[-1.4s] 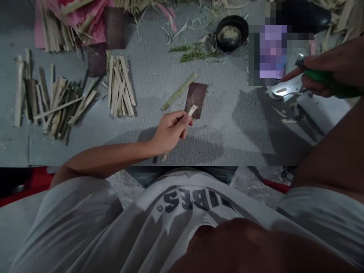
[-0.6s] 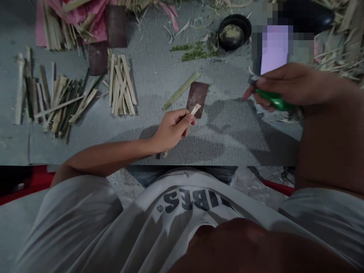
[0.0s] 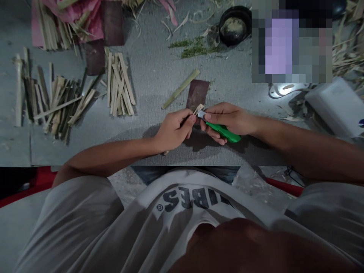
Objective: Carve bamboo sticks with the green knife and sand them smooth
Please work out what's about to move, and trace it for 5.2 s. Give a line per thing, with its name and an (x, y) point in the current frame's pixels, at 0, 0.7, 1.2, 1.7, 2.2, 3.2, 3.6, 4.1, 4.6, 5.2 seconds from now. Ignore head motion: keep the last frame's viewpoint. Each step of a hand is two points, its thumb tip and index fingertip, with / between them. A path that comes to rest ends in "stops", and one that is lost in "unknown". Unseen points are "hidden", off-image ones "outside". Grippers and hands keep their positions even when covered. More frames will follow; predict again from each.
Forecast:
green utility knife: (217, 128) (217, 136) (213, 132) (213, 137) (214, 136) (218, 137) (251, 101) (215, 135) (227, 119) (221, 131)
short bamboo stick: (184, 130) (185, 134) (184, 131) (187, 132) (184, 136) (188, 139) (182, 144) (184, 139) (180, 134) (183, 136)
left hand: (201, 115)/(192, 127) (215, 127)/(198, 136) (217, 112)/(195, 128) (220, 122)/(192, 134) (205, 129)/(188, 139) (213, 127)/(186, 143) (198, 126)/(184, 144) (205, 122)/(193, 137) (197, 115)/(187, 133) (200, 123)/(193, 137)
right hand: (200, 117)/(204, 129) (200, 125)/(205, 136) (199, 116)/(204, 129) (201, 120)/(206, 136) (196, 132)/(206, 141) (197, 136)/(213, 148) (236, 71)/(247, 93) (196, 122)/(206, 137) (206, 128)/(208, 130) (200, 123)/(210, 133)

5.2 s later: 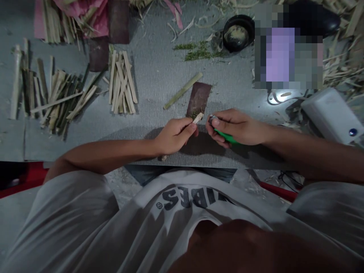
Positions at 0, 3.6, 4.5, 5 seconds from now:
green utility knife: (222, 133) (286, 74) (218, 133) (219, 124)
left hand: (201, 124)/(193, 138) (201, 118)/(194, 132) (200, 126)/(194, 124) (198, 135)/(196, 128)
right hand: (202, 125)/(211, 135) (245, 73)/(268, 63) (202, 119)/(204, 131) (193, 123)/(206, 122)

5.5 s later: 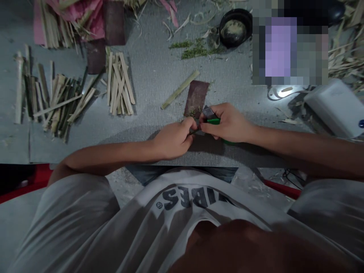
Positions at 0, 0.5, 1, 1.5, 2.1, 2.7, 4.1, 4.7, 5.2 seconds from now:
green utility knife: (215, 123) (222, 122) (218, 127) (216, 138) (216, 140) (211, 140) (209, 140) (214, 136) (212, 133)
short bamboo stick: (182, 138) (184, 147) (180, 136) (177, 139) (179, 137) (180, 136) (178, 137) (180, 134) hidden
left hand: (190, 136)/(191, 132) (194, 143)/(194, 140) (201, 127)/(192, 124) (195, 127)/(191, 122) (206, 136)/(194, 129) (210, 130)/(194, 129) (203, 132)/(194, 129) (216, 133)/(193, 123) unknown
right hand: (190, 128)/(204, 127) (190, 113)/(207, 121) (203, 115)/(209, 127) (197, 129)/(206, 141) (197, 128)/(201, 142) (195, 128)/(205, 139) (192, 127)/(204, 138) (194, 122)/(204, 136) (194, 118)/(203, 130)

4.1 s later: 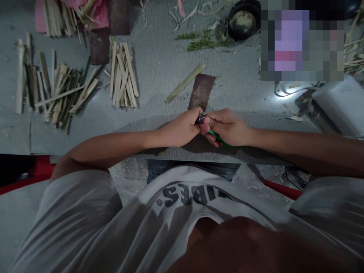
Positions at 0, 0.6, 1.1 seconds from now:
green utility knife: (213, 134) (219, 130) (217, 127)
left hand: (207, 127)/(198, 124) (222, 127)/(197, 118) unknown
right hand: (197, 120)/(207, 133) (199, 115)/(208, 130) (200, 110)/(207, 125)

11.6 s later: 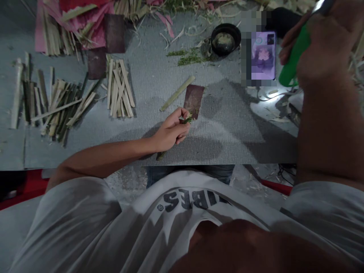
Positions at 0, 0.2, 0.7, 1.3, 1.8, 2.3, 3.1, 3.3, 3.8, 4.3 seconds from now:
green utility knife: hidden (242, 91) (215, 113) (210, 133) (203, 136) (201, 132) (201, 129) (204, 132) (202, 132) (205, 134)
short bamboo stick: (175, 136) (175, 135) (173, 128) (177, 129) (175, 130) (176, 130) (173, 131) (173, 130) (171, 134) (173, 130)
left hand: (195, 125)/(182, 121) (195, 121)/(182, 119) (195, 112)/(183, 116) (198, 132)/(188, 117) (204, 132)/(188, 123) (199, 122)/(187, 127) (201, 115)/(189, 125) (205, 128)/(188, 125) (203, 123)/(187, 128) (204, 132)/(185, 122)

